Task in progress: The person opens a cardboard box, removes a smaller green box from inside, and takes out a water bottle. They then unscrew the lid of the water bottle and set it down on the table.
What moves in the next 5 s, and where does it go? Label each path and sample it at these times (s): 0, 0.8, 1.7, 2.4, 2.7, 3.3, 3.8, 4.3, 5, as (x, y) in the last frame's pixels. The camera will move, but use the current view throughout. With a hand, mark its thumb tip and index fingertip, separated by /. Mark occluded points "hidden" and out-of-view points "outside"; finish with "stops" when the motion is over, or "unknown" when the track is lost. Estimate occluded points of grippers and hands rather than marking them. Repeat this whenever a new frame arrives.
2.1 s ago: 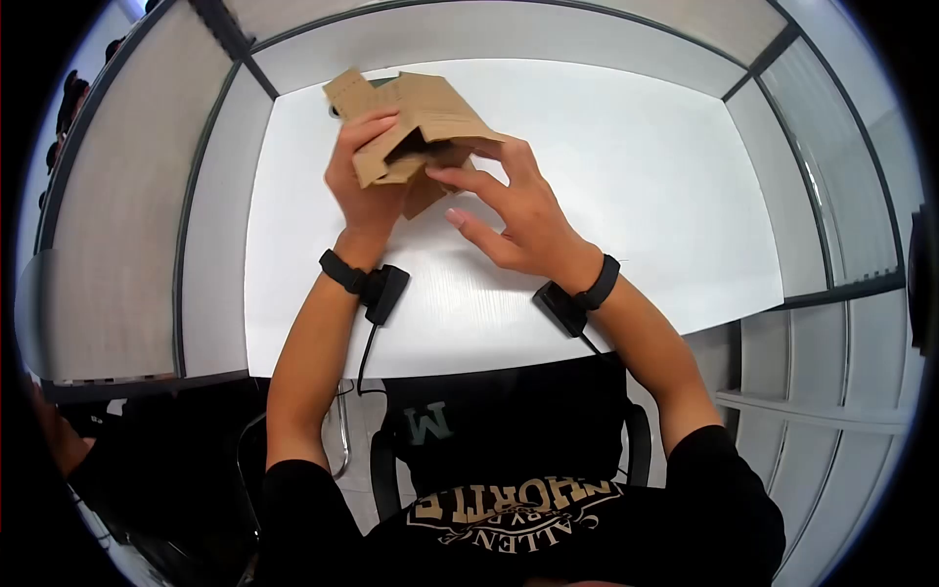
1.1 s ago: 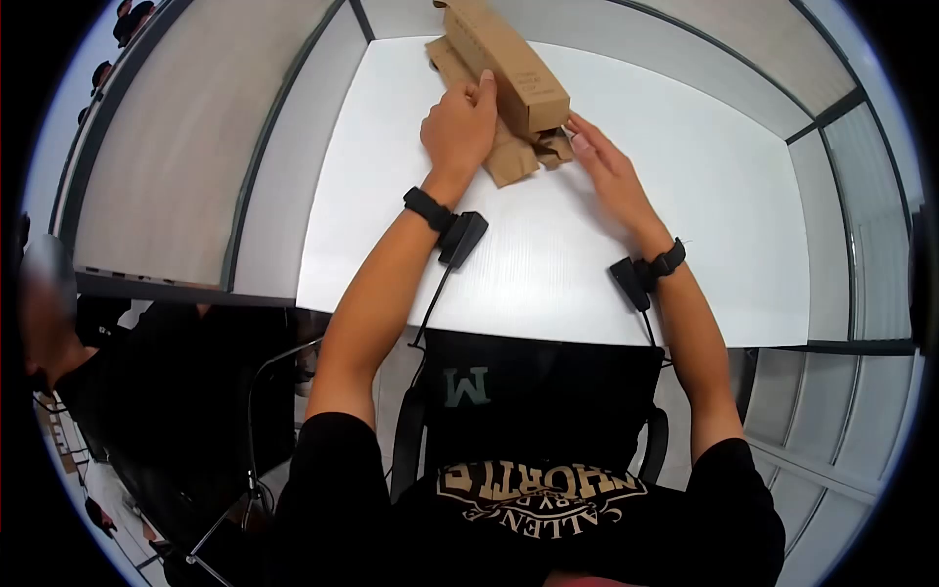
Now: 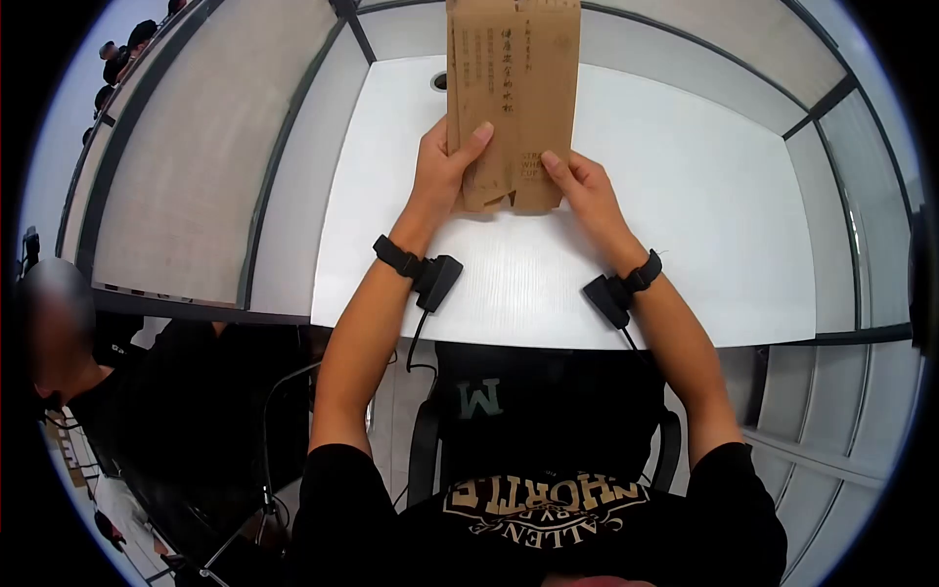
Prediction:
brown cardboard box with printed text: (512, 100) (529, 118) (543, 108) (503, 62) (195, 227) (78, 160) hidden hidden hidden
left hand: (487, 125)/(491, 115) (516, 143)/(510, 140) (520, 138)/(516, 139) (481, 130)/(469, 121) (276, 357)/(234, 330) (114, 276)/(108, 274) (176, 225)/(164, 228) (193, 225)/(177, 226) (188, 217)/(168, 214)
right hand: (542, 158)/(530, 161) (553, 157)/(544, 137) (561, 147)/(553, 137) (575, 130)/(557, 133) (558, 142)/(542, 169) (547, 152)/(542, 179) (545, 154)/(542, 181) (545, 151)/(540, 178) (544, 159)/(541, 181)

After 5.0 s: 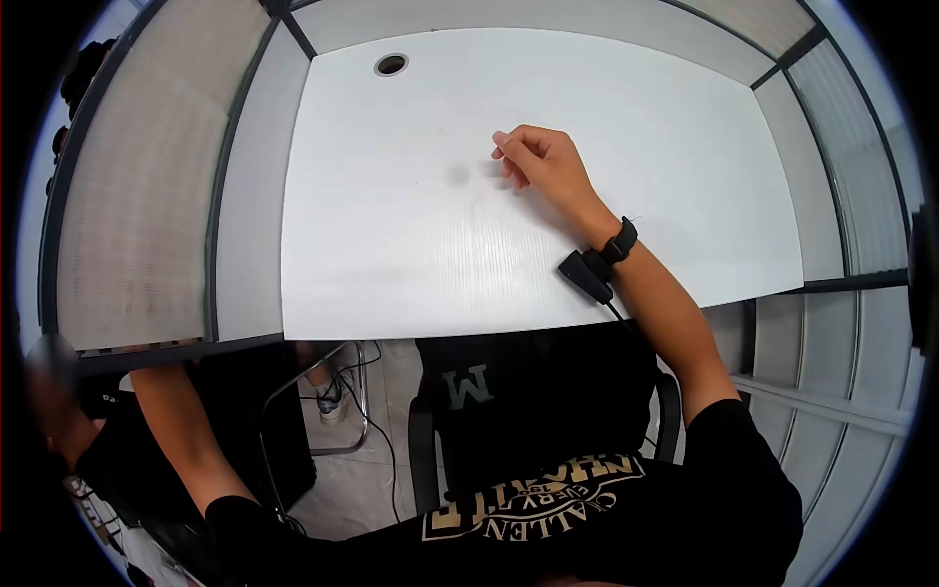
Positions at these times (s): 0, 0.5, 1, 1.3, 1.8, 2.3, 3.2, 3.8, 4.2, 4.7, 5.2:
empty green and brown box: hidden hidden hidden hidden hidden (488, 119) (491, 111) (450, 103) (306, 117) (416, 92) (454, 72)
green and brown bottle box: hidden hidden hidden hidden hidden (469, 61) (497, 75) (500, 94) stops
left hand: (154, 257)/(135, 257) (157, 249)/(135, 248) (142, 203)/(114, 198) (102, 137)/(69, 132) unknown
right hand: (500, 140)/(500, 163) (499, 138)/(500, 164) (505, 137)/(503, 163) (503, 138)/(503, 163) (504, 140)/(500, 162) (619, 98)/(562, 83) (589, 99)/(561, 98) (554, 104)/(529, 104) (527, 122)/(522, 115) (509, 139)/(534, 81) (524, 121)/(533, 92)

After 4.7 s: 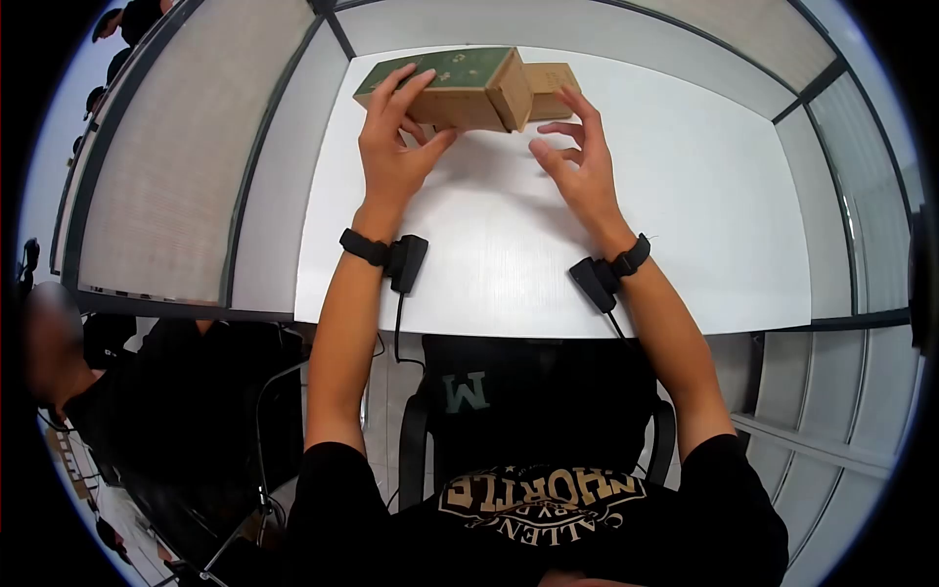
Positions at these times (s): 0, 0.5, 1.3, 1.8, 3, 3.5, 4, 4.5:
empty green and brown box: (448, 88) (485, 75) (415, 93) (420, 94) (389, 131) (414, 166) (486, 194) (461, 152)
left hand: (452, 127)/(429, 71) (444, 123)/(423, 94) (362, 92)/(427, 88) (353, 98)/(429, 95) (462, 152)/(476, 135) (440, 166)/(445, 143) (464, 157)/(475, 136) (402, 105)/(425, 96)
right hand: (531, 142)/(559, 90) (547, 126)/(559, 102) (536, 149)/(544, 114) (539, 147)/(537, 125) (542, 152)/(547, 111) (566, 122)/(555, 119) (572, 120)/(557, 105) (502, 187)/(505, 133)

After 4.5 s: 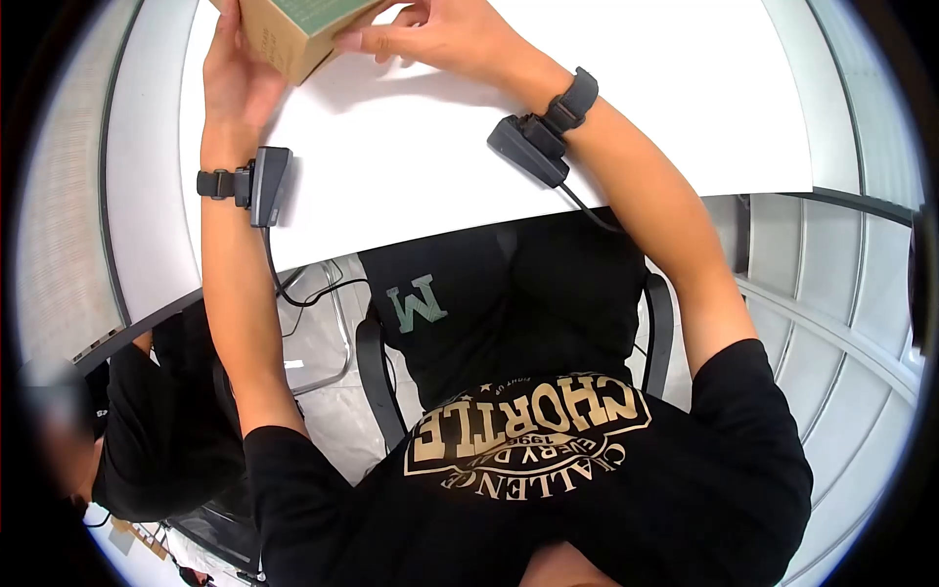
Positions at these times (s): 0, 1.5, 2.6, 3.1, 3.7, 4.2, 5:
empty green and brown box: (301, 26) (304, 12) (290, 8) (359, 55) (379, 33) outside outside
left hand: (218, 12)/outside (223, 4)/outside (238, 2)/outside (256, 13)/outside (260, 18)/(296, 4) (311, 7)/outside (335, 11)/(353, 10)
right hand: (346, 42)/outside outside outside (368, 1)/(373, 12) outside outside outside

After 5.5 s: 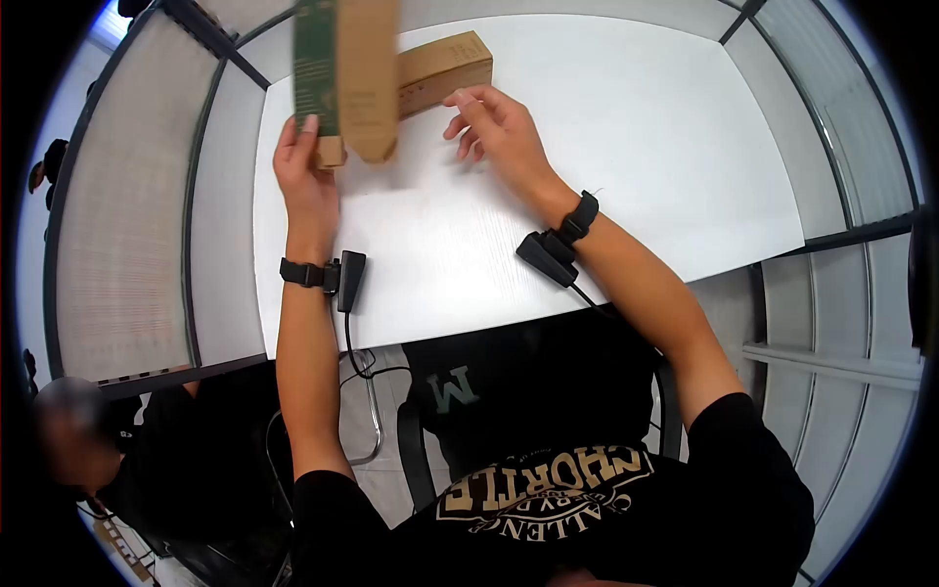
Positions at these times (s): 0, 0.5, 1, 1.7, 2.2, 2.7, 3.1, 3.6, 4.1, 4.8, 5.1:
empty green and brown box: (346, 73) (292, 126) stops
green and brown bottle box: (437, 70) (437, 70) (437, 70) (432, 93) (437, 100) (399, 97) (343, 115) (452, 117) (447, 134) (522, 107) (544, 104)
beige water bottle with gray lid: hidden hidden hidden hidden hidden hidden hidden hidden (437, 145) (410, 125) (416, 111)
left hand: (312, 118)/(322, 109) (240, 176)/(222, 172) (322, 132)/(307, 125) (329, 138)/(322, 122) (326, 125)/(321, 119) (341, 123)/(333, 97) (367, 125)/(301, 104) (391, 143)/(392, 93) (394, 149)/(388, 96) (386, 140)/(366, 88) (388, 141)/(367, 88)
right hand: (457, 102)/(451, 113) (489, 92)/(494, 87) (465, 102)/(499, 64) (457, 106)/(493, 75) (447, 117)/(482, 92) (433, 131)/(439, 93) (431, 127)/(441, 89) (430, 147)/(451, 70) (462, 128)/(458, 86) (449, 125)/(450, 108) (438, 134)/(440, 72)

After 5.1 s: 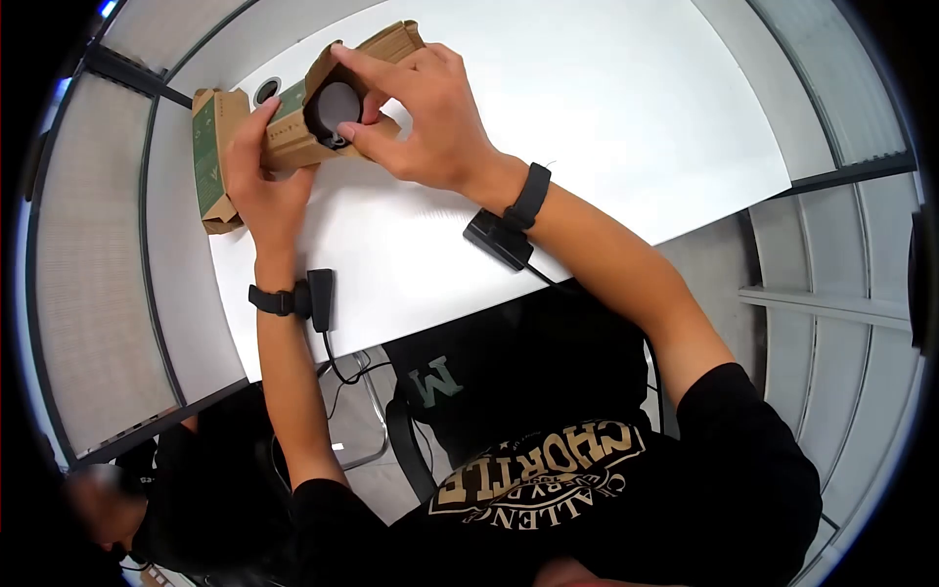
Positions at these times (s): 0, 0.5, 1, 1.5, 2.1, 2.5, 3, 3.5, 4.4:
green and brown bottle box: (305, 120) (317, 118) (306, 115) (298, 115) (236, 112) (236, 119) (216, 128) (222, 137) (273, 131)
beige water bottle with gray lid: (337, 110) (351, 114) (383, 84) (379, 93) (480, 47) (459, 20) (448, 5) (464, 7) (464, 7)
left hand: (314, 148)/(278, 101) (314, 146)/(291, 98) (308, 141)/(272, 99) (310, 147)/(274, 102) (284, 128)/(220, 126) (277, 133)/(219, 132) (267, 145)/(209, 143) (248, 150)/(236, 131) (249, 132)/(275, 113)
right hand: (352, 133)/(338, 69) (351, 141)/(367, 98) (377, 92)/(426, 35) (347, 148)/(371, 75) outside (432, 29)/outside (410, 51)/(497, 13) (350, 136)/(357, 76) (365, 96)/(399, 79)

